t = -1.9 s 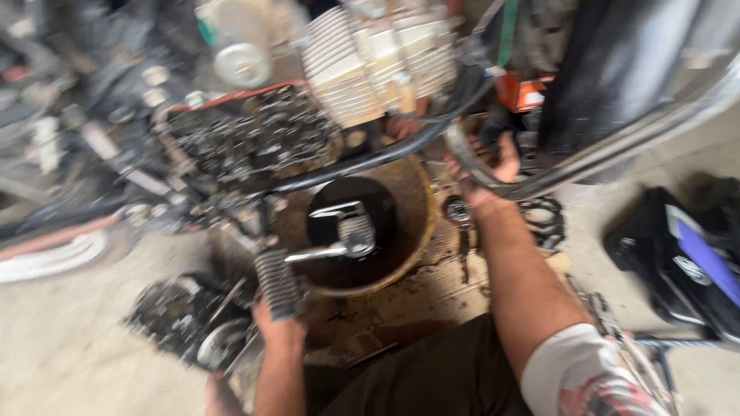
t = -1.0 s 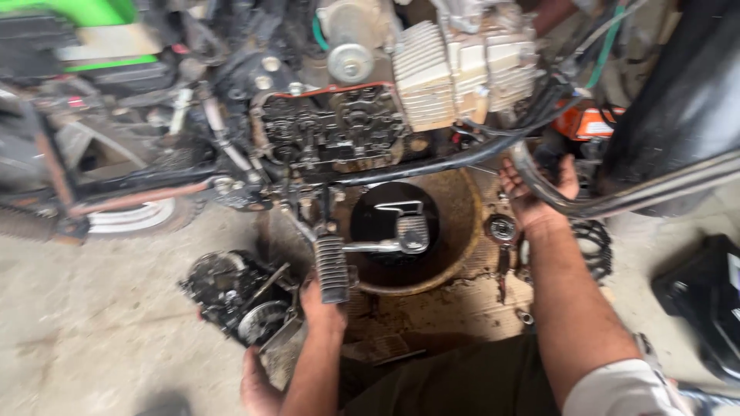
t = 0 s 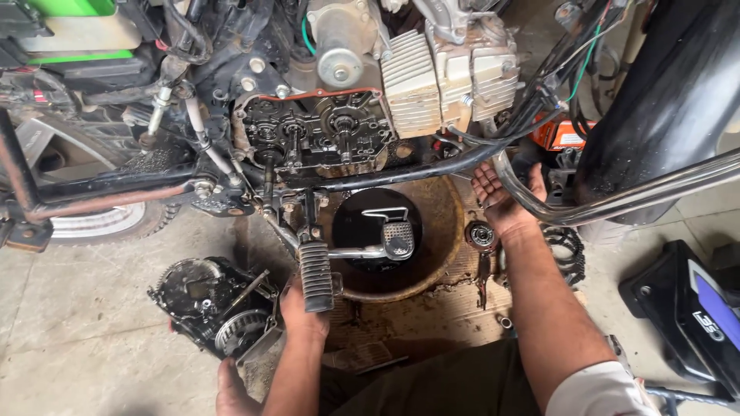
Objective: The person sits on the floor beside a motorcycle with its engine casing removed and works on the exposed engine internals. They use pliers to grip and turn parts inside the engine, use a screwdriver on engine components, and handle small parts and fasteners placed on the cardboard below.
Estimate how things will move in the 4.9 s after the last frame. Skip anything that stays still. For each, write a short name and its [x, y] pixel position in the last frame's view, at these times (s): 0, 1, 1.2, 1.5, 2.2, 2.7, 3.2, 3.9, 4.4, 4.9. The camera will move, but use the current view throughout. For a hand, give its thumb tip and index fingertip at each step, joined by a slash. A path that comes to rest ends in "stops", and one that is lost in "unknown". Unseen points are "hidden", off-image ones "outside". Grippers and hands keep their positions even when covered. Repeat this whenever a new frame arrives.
red-handled pliers: hidden hidden hidden [527, 151] [488, 284] [268, 299] [255, 262] [259, 217] [265, 216] [271, 219]
left hand: [303, 271]/[313, 264] [302, 271]/[310, 263] [301, 271]/[309, 263] [300, 271]/[308, 263] [268, 307]/[253, 297] [277, 303]/[272, 273] [255, 212]/[281, 236] [251, 198]/[267, 180] [259, 193]/[271, 175] [272, 190]/[275, 171]
right hand: [542, 164]/[489, 159] [550, 161]/[495, 157] [548, 163]/[502, 159] [545, 160]/[508, 161] [482, 301]/[471, 292] [299, 314]/[289, 269] [215, 291]/[234, 260] [226, 242]/[253, 222] [229, 242]/[261, 215] [237, 259]/[264, 213]

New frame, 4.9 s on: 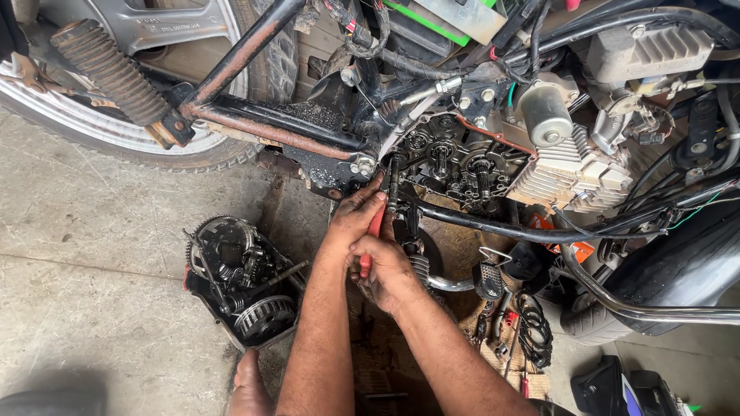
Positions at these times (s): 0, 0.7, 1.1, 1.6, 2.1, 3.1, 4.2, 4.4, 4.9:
left hand: [382, 195]/[382, 178] [383, 189]/[384, 175] [387, 189]/[386, 177] [385, 189]/[385, 166] [381, 193]/[380, 169] [377, 192]/[385, 193] [384, 191]/[385, 174] stops
right hand: [354, 248]/[372, 212] [359, 231]/[360, 219] [365, 234]/[369, 228] [364, 238]/[371, 227] [362, 238]/[367, 223] [347, 243]/[381, 212] [360, 244]/[364, 224] [363, 245]/[366, 218] [368, 247]/[367, 222]

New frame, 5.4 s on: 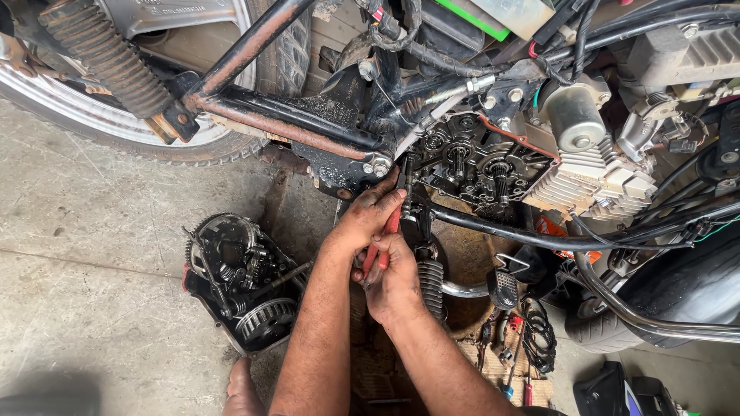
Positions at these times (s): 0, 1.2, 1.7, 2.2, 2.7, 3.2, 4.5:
left hand: [402, 193]/[395, 170] [394, 208]/[398, 198] [390, 208]/[390, 190] [380, 229]/[386, 212] [385, 227]/[391, 206] [393, 242]/[394, 205] [394, 240]/[394, 204]
right hand: [379, 238]/[372, 233] [381, 238]/[377, 236] [374, 237]/[372, 234] [380, 225]/[376, 212] [370, 229]/[388, 217] [370, 233]/[400, 213] [373, 232]/[406, 212]

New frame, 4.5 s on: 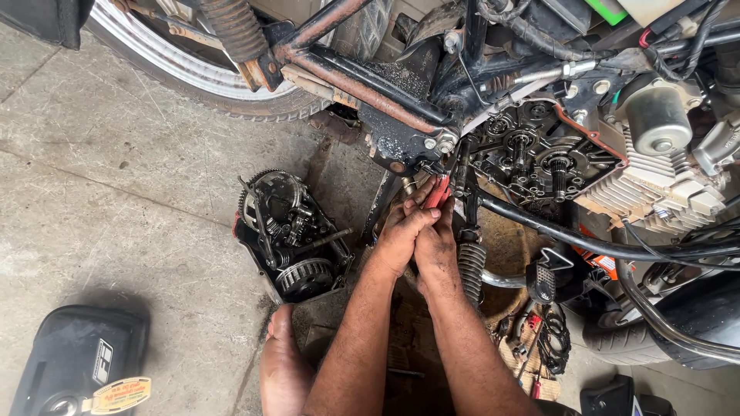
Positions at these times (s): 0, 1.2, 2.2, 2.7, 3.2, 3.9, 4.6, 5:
left hand: [434, 214]/[436, 181] [425, 174]/[431, 181] [412, 167]/[429, 177] [405, 169]/[420, 182] [378, 163]/[408, 176] [414, 162]/[427, 175] [412, 165]/[430, 183] [408, 165]/[427, 185]
right hand: [414, 203]/[445, 191] [436, 201]/[424, 192] [422, 194]/[428, 173] [414, 192]/[427, 171] [406, 190]/[416, 170] [423, 185]/[422, 172] [424, 196]/[429, 178] [417, 198]/[432, 177]

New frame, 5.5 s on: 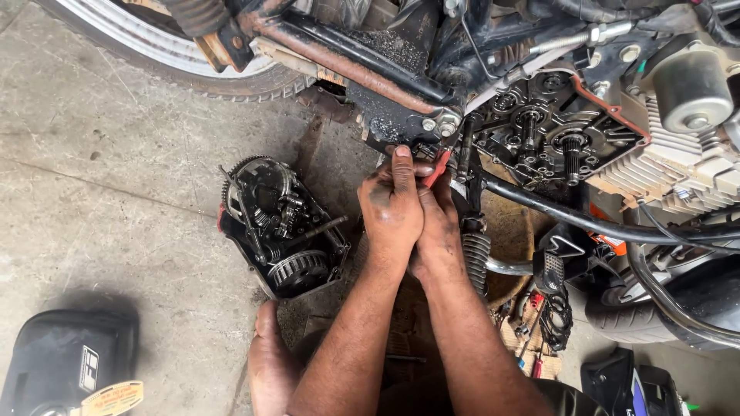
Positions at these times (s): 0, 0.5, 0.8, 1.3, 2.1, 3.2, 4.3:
left hand: [404, 148]/[426, 167] [410, 144]/[431, 163] [415, 149]/[433, 167] [408, 159]/[431, 164] [411, 157]/[435, 163] [411, 157]/[435, 164] [425, 164]/[440, 169]
right hand: [422, 182]/[425, 157] [424, 176]/[425, 156] [426, 182]/[427, 158] [429, 184]/[420, 170] [426, 189]/[430, 165] [423, 189]/[429, 164] [426, 196]/[429, 175]

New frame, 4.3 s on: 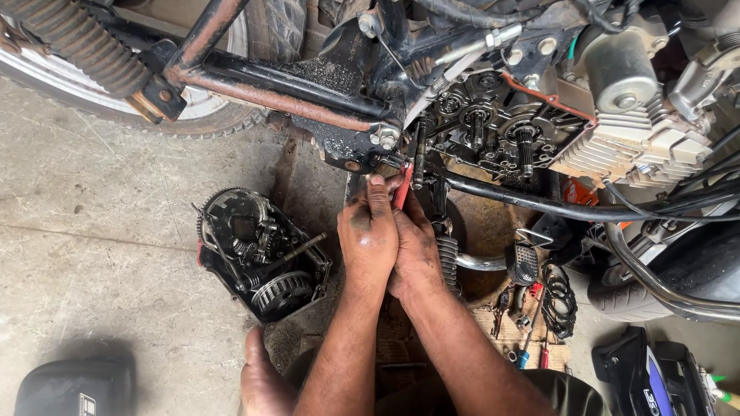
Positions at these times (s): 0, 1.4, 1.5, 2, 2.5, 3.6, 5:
red-handled pliers: [404, 187] [473, 179] [471, 176] [472, 176] [458, 174] [445, 166] [475, 169]
left hand: [374, 177]/[395, 179] [416, 162]/[403, 135] [417, 161]/[407, 135] [416, 168]/[403, 135] [413, 165]/[404, 134] [421, 163]/[407, 122] [416, 162]/[397, 128]
right hand: [387, 206]/[392, 184] [492, 217]/[489, 172] [490, 215]/[488, 165] [491, 212]/[491, 168] [460, 208]/[477, 163] [463, 211]/[457, 160] [480, 199]/[477, 180]

